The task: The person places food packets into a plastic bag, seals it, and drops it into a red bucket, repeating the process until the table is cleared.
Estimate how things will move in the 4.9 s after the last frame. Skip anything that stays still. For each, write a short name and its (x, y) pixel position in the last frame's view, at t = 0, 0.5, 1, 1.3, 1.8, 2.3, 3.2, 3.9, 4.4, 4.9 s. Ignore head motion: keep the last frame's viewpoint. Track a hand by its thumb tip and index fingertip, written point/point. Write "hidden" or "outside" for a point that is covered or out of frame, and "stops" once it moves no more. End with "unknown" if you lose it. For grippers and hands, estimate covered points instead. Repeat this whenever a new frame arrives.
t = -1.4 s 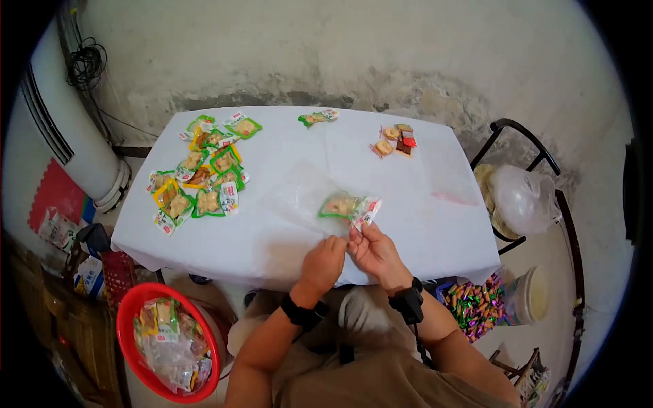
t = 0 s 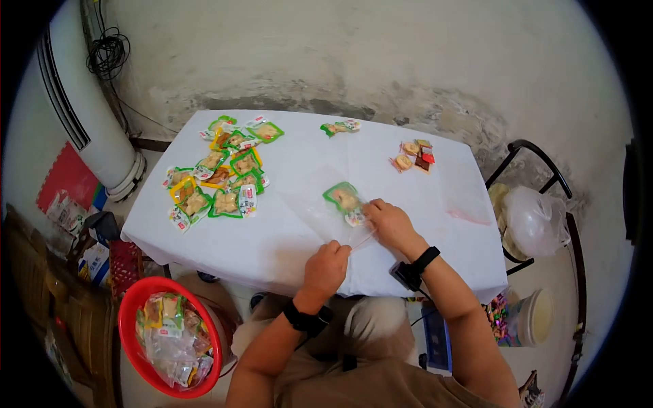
green snack packet with white label: (347, 202) (335, 189) (324, 184) stops
clear zip bag: (329, 208) (323, 205) (325, 202) (322, 205) (314, 224) (316, 211) (311, 218) (320, 208) stops
dark green snack packet: (247, 165) (247, 165) (247, 165) (247, 165) (244, 165) (287, 143) (362, 167) stops
yellow snack packet: hidden hidden hidden hidden hidden (241, 160) (245, 159) (362, 194) (384, 236) (362, 233)
left hand: (346, 252)/(347, 251) (344, 251)/(346, 248) (336, 245)/(337, 246) (337, 250)/(336, 251) (331, 255)/(330, 252) (335, 255)/(336, 254) (337, 257)/(333, 255) (339, 250)/(338, 251) (345, 244)/(344, 241) (346, 247)/(345, 245)
right hand: (372, 223)/(365, 208) (355, 204)/(359, 201) (361, 206)/(365, 203) (353, 202)/(350, 191) (253, 160)/(256, 160) (301, 135)/(297, 132) (258, 159)/(268, 160) (396, 187)/(395, 185) (408, 223)/(409, 221) (386, 224)/(386, 222)

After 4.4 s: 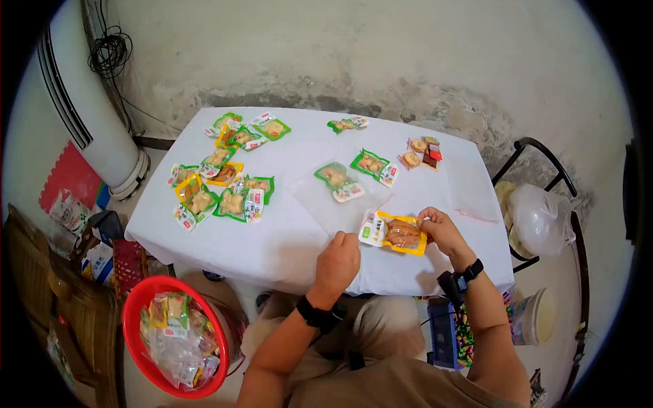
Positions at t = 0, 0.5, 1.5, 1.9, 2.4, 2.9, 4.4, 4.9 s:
clear zip bag: (337, 201) (333, 203) (331, 206) (331, 204) (328, 211) (323, 216) (338, 209) (333, 209)
yellow snack packet: (394, 234) (371, 231) (312, 206) (305, 211) stops
light green packet with pale snack: (270, 126) (270, 126) (270, 126) (270, 126) (270, 126) (276, 133) (399, 251) (337, 214)
left hand: (355, 242)/(354, 239) (356, 245)/(355, 243) (355, 246)/(357, 240) (349, 244)/(352, 239) (350, 255)/(351, 252) (353, 259)/(352, 255) (356, 249)/(355, 247) (358, 251)/(359, 245)
right hand: (418, 221)/(418, 218) (396, 222)/(395, 220) (332, 218)/(332, 222) (340, 231)/(339, 230) (308, 144)/(305, 135) (294, 142)/(286, 134) (419, 239)/(413, 234) (360, 220)/(354, 210)

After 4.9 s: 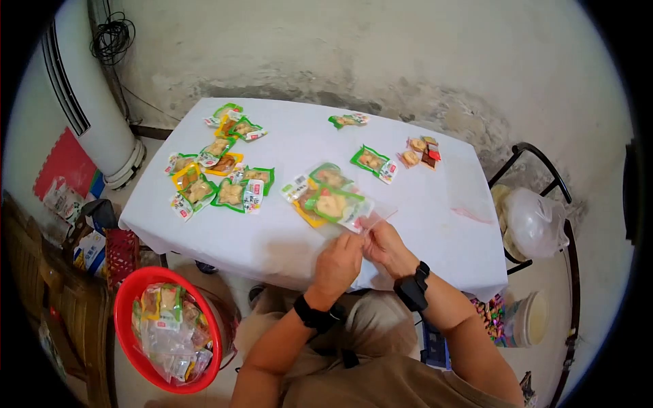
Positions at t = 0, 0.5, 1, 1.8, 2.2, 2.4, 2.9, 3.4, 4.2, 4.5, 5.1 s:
clear zip bag: (335, 202) (329, 201) (328, 200) (331, 198) (331, 201) (333, 197) (331, 200) (336, 198) (353, 215) stops
dark green snack packet: (374, 163) (374, 163) (374, 163) (374, 163) (374, 163) (374, 163) (374, 163) (374, 163) (371, 162) (384, 164) (384, 243)
light green packet with pale snack: (338, 207) (310, 199) (306, 193) (309, 192) (309, 192) (309, 192) (330, 187) (338, 179) (349, 194) stops
left hand: (358, 244)/(359, 238) (350, 240)/(351, 234) (353, 240)/(354, 235) (353, 239)/(352, 235) (351, 236)/(351, 234) (350, 234)/(351, 230) (345, 235)/(344, 231) (349, 235)/(348, 232) (362, 244)/(361, 242) (363, 243)/(363, 241) (369, 248)/(369, 242)
right hand: (360, 215)/(354, 204) (330, 214)/(332, 217) (330, 207)/(331, 213) (374, 167)/(381, 152) (370, 246)/(360, 245) (338, 218)/(333, 208) (344, 201)/(342, 201) (357, 203)/(353, 195) (382, 157)/(392, 149) (396, 166)/(397, 162) (401, 244)/(400, 235)

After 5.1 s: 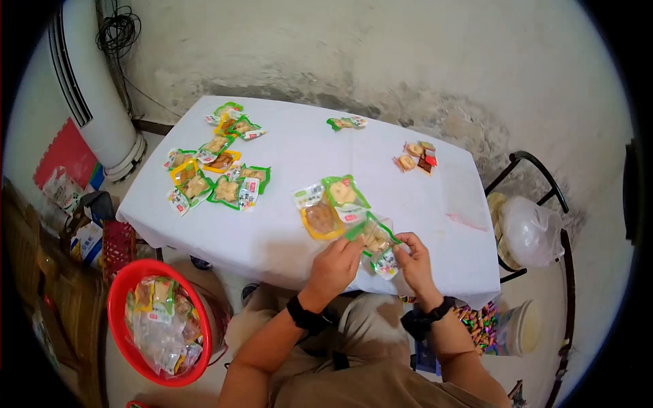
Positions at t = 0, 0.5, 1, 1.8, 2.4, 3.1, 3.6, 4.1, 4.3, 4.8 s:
clear zip bag: (342, 217) (324, 219) (328, 217) (320, 211) (347, 218) (389, 205) (396, 232) (389, 233) (393, 234) (390, 240)
dark green snack packet: (375, 245) (355, 244) (343, 234) (315, 208) (315, 205) hidden hidden hidden hidden hidden
yellow snack packet: (318, 213) (318, 213) (318, 213) hidden hidden (346, 215) (357, 246) (356, 249) (360, 251) (362, 256)
light green packet with pale snack: (346, 197) (346, 197) (346, 197) (346, 197) (346, 197) (376, 213) (378, 236) stops
left hand: (360, 249)/(360, 243) (349, 242)/(349, 235) (350, 245)/(353, 238) (351, 252)/(356, 245) (344, 254)/(348, 249) (314, 139)/(317, 134) (322, 176)/(324, 166) (312, 171)/(312, 167) (313, 170)/(315, 167) (317, 173)/(311, 161)
right hand: (393, 247)/(392, 238) (375, 254)/(366, 242) (368, 237)/(360, 229) (334, 215)/(332, 202) (403, 230)/(411, 211) (409, 144)/(407, 144) (412, 162)/(410, 167) (408, 175)/(404, 173) stops

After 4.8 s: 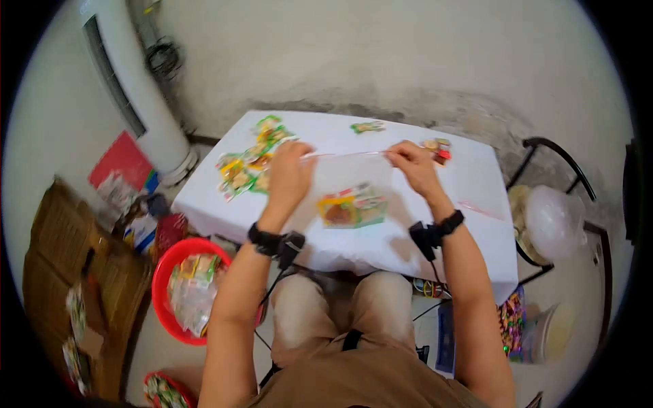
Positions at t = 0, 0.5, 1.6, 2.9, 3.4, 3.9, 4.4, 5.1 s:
clear zip bag: (350, 191) (330, 208) (176, 298) (197, 283) stops
yellow snack packet: (339, 209) hidden (196, 318) hidden hidden (197, 310) stops
light green packet with pale snack: (369, 207) hidden (216, 301) hidden hidden hidden hidden hidden
clear zip bag: (477, 187) hidden hidden (474, 186) (476, 183) (350, 149) (335, 176) (338, 184)
left hand: (314, 154)/(310, 147) (341, 170)/(336, 171) (148, 293)/(147, 292) (289, 260)/(296, 232) (376, 220)/(387, 212) (329, 194)/(323, 175) (320, 207)/(321, 204) (328, 217)/(328, 217)
right hand: (388, 153)/(388, 156) (376, 156)/(375, 157) (178, 254)/(178, 252) (478, 205)/(478, 198) (487, 189)/(487, 188) (350, 184)/(350, 182) (365, 143)/(365, 136) (374, 145)/(372, 143)

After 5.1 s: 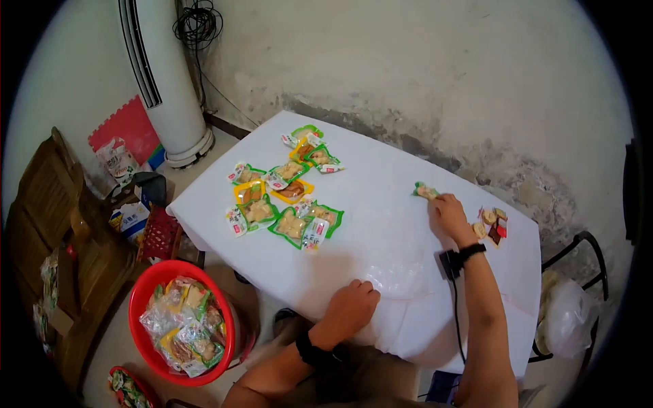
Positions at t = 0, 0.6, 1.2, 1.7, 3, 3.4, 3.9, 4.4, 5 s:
clear zip bag: (393, 260) (397, 271) (402, 262) (404, 263) (400, 273) (396, 273) (380, 271) (388, 268) (387, 286)
crumpled green snack packet: (430, 194) (463, 276) (463, 276) (461, 271) (414, 281) (405, 271) (396, 255) (394, 244) (383, 283)
left hand: (371, 300)/(371, 300) (382, 291)/(379, 290) (378, 278)/(373, 277) (391, 288)/(389, 287) (403, 318)/(409, 315) (401, 319)/(409, 316) (398, 321)/(406, 318) (394, 318)/(401, 313) (390, 318)/(396, 312)
right hand: (437, 206)/(435, 203) (419, 306)/(416, 308) (403, 300)/(404, 303) (474, 277)/(473, 268) (423, 292)/(420, 293) (427, 284)/(419, 272) (404, 272)/(400, 266) (414, 265)/(403, 252) (425, 322)/(414, 311)

